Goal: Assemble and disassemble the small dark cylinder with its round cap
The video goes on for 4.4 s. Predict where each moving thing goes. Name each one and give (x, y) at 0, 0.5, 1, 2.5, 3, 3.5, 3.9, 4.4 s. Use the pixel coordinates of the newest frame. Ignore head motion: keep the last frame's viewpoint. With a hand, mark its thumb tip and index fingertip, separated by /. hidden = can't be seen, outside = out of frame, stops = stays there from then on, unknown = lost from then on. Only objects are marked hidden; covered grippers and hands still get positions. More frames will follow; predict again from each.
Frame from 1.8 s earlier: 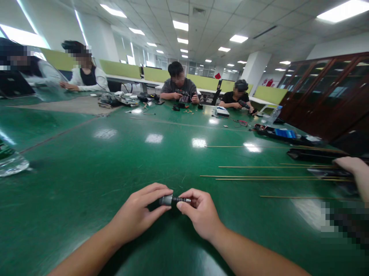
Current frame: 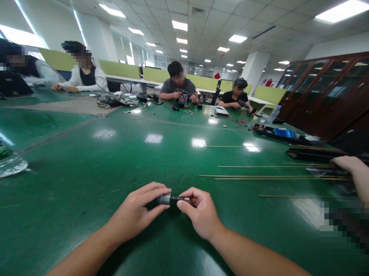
small dark cylinder with shaft: (165, 199) (165, 198) (165, 198) (164, 196) (164, 195) (163, 195) (161, 194) (160, 193)
small metal coil spring: (181, 199) (182, 198) (183, 198) (186, 197) (187, 196) stops
left hand: (165, 204)/(172, 193) (164, 204)/(171, 192) (164, 204)/(171, 192) (163, 203)/(169, 190) (162, 201)/(169, 189) (161, 201)/(168, 187) (161, 200)/(167, 188) (159, 198)/(166, 187)

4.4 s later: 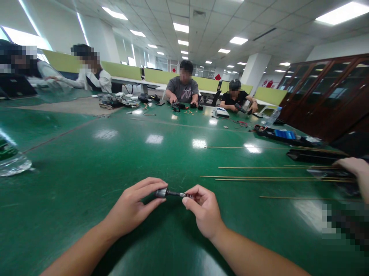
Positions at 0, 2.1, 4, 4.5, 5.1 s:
small metal coil spring: (190, 196) (169, 222) hidden hidden hidden
right hand: (184, 199)/(186, 198) (171, 222)/(166, 225) (184, 197)/(162, 228) (182, 201)/(163, 227) (180, 212)/(176, 206)

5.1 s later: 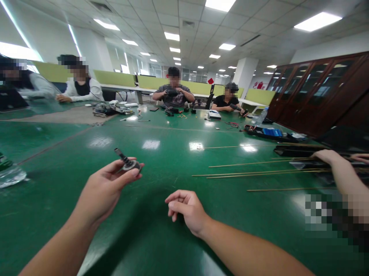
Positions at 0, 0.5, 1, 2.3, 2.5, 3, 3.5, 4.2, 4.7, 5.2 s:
small dark cylinder with shaft: (130, 164) (160, 188) (164, 192) stops
small metal coil spring: (122, 156) (169, 187) (174, 191) stops
left hand: (137, 171)/(135, 162) (161, 193)/(167, 182) (165, 196)/(168, 186) stops
right hand: (168, 205)/(166, 202) (171, 201)/(175, 181) (170, 197)/(171, 189) (170, 195)/(172, 194) stops

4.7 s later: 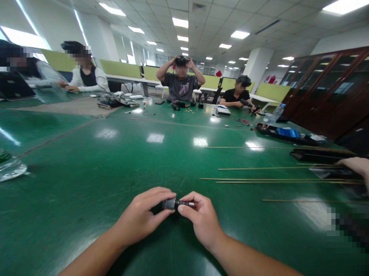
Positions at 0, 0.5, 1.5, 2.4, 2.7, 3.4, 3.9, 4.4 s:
left hand: (169, 209)/(175, 198) (169, 208)/(175, 197) (168, 208)/(174, 196) (167, 207)/(173, 195) (166, 207)/(173, 195) (166, 206)/(172, 193) (165, 205)/(171, 192) (165, 204)/(170, 191)
right hand: (180, 207)/(181, 206) (179, 207)/(181, 206) (180, 206)/(182, 205) (181, 204)/(183, 203) (181, 204)/(183, 202) (183, 203)/(185, 202) stops

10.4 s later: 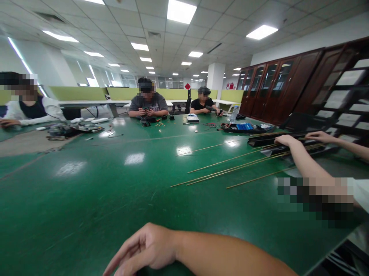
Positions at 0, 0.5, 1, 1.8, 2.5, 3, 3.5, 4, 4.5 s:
small dark cylinder with shaft: hidden hidden (102, 202) (136, 214) stops
right hand: outside outside (145, 211)/(143, 205) (149, 223)/(146, 203) (149, 221)/(145, 213) (146, 218)/(145, 212) stops

